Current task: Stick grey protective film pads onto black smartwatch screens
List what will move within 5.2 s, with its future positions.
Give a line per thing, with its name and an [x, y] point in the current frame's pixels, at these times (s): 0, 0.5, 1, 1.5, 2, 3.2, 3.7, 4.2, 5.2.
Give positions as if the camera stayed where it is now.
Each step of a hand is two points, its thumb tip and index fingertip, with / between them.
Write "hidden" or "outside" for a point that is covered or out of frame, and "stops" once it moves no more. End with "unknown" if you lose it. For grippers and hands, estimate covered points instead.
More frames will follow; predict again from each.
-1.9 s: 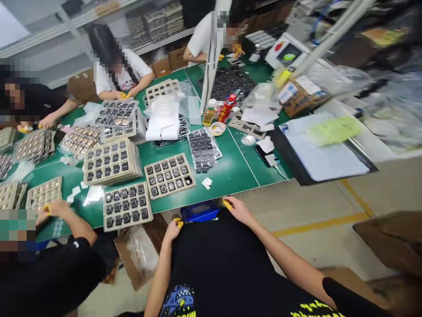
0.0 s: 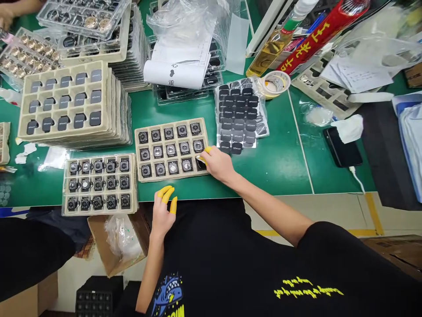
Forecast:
black smartwatch: [200, 164] [200, 164] [200, 162] [203, 163] [203, 162] [203, 185] [197, 185] [201, 187] [202, 186]
small white wiping cloth: [208, 150] [203, 167] [216, 151] [224, 178] [219, 175] [207, 185] [230, 177] [210, 179] [210, 187]
left hand: [173, 199]/[174, 189] [193, 167]/[195, 160] [198, 168]/[197, 161] [198, 167]/[196, 161] [200, 169]/[199, 159] [209, 196]/[202, 177] [201, 198]/[196, 177] [207, 199]/[201, 179] [206, 196]/[203, 175]
right hand: [204, 157]/[201, 160] [205, 164]/[202, 164] [212, 161]/[207, 161] [228, 175]/[223, 175] [221, 171]/[218, 172] [208, 181]/[201, 178] [232, 175]/[231, 175] [213, 178]/[209, 178] [207, 186]/[208, 184]

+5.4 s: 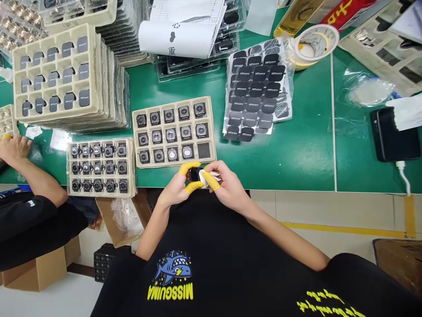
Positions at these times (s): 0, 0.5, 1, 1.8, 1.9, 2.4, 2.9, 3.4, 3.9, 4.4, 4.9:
black smartwatch: [194, 174] [193, 173] [194, 175] [194, 186] [193, 188] [193, 201] [197, 203] [195, 192] [186, 185] [189, 187] [191, 187]
small white wiping cloth: [205, 178] [197, 186] [197, 187] [201, 196] [198, 198] [201, 196] [204, 188] [284, 144] [293, 146] stops
left hand: [201, 185]/[200, 166] [191, 179]/[199, 169] [195, 180]/[201, 172] [199, 200]/[198, 179] [199, 203]/[198, 182] [196, 216]/[191, 190] [204, 217]/[191, 194] [201, 202]/[190, 185] [191, 192]/[181, 178] [194, 194]/[184, 179] [196, 194]/[185, 179]
right hand: [203, 178]/[205, 176] [201, 182]/[197, 182] [199, 185]/[196, 185] [194, 195]/[197, 191] [191, 197]/[193, 194] [198, 196]/[201, 193] [207, 186]/[203, 184] [265, 136]/[286, 116] [244, 125]/[250, 110] [234, 127]/[241, 116] [240, 123]/[240, 117]

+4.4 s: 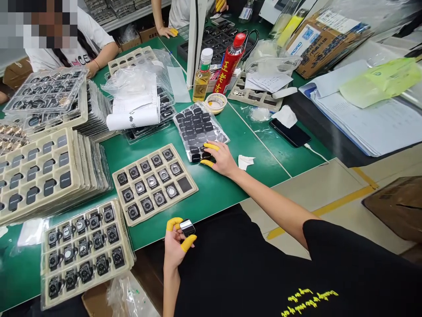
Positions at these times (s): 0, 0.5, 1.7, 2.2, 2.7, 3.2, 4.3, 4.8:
right hand: [201, 161]/[202, 152] [204, 157]/[202, 153] [207, 154]/[203, 156] [202, 160]/[200, 153] [204, 157]/[204, 155] stops

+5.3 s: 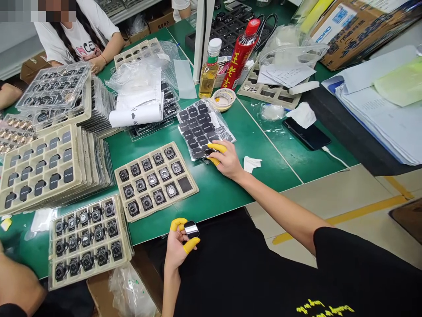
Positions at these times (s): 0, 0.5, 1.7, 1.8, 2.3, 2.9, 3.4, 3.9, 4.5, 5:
grey protective film pad: [208, 151] [206, 154] [187, 239] stops
left hand: [199, 238]/[186, 224] [198, 238]/[185, 224] [201, 252]/[186, 220] [200, 251]/[185, 219] [198, 255]/[183, 220] [198, 260]/[184, 221] stops
right hand: [210, 156]/[207, 158] [211, 157]/[206, 159] [179, 242]/[194, 230] [179, 238]/[189, 229] [181, 240]/[187, 229] [182, 239]/[185, 232] [182, 239]/[185, 232] [179, 242]/[186, 232] [180, 244]/[188, 232] [183, 241]/[188, 231]

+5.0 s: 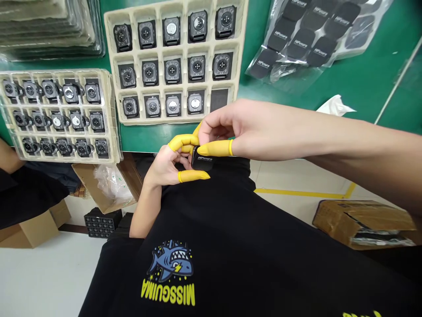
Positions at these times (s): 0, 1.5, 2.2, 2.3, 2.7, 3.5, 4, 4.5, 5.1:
left hand: [203, 187]/[200, 142] [201, 184]/[198, 144] [201, 184]/[196, 145] [201, 184]/[196, 146] [199, 185]/[195, 145] [199, 184]/[194, 146] [199, 183]/[194, 146] [200, 181]/[194, 146] [201, 178]/[194, 146]
right hand: [194, 162]/[206, 153] [198, 161]/[203, 153] [201, 161]/[203, 153] [201, 161]/[203, 153] [198, 162]/[202, 155] [200, 160]/[200, 154] [198, 161]/[200, 153] [194, 158]/[198, 153] [198, 154]/[198, 152]

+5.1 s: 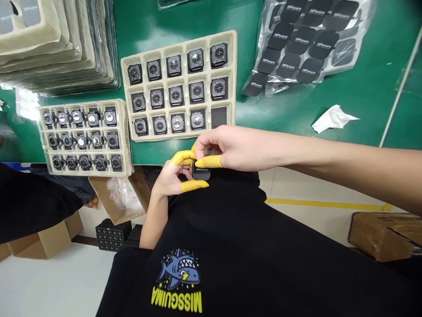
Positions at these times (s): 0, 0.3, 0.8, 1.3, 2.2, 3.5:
black smartwatch: [200, 171] [200, 170] [200, 165] [209, 171] [212, 160] [219, 106]
grey protective film pad: [202, 172] [201, 171] [200, 165] [204, 163] [212, 160] [219, 106]
black smartwatch: [197, 120] [197, 120] [197, 120] [197, 120] [197, 120] [182, 158]
left hand: [206, 189]/[199, 159] [205, 188]/[198, 157] [201, 189]/[197, 156] [213, 183]/[200, 158] [198, 161]/[196, 158] [184, 158]/[180, 141]
right hand: [202, 166]/[202, 165] [201, 166]/[200, 163] [200, 178]/[205, 168] [195, 169]/[215, 175] [215, 158]/[213, 160] [187, 157]/[175, 152]

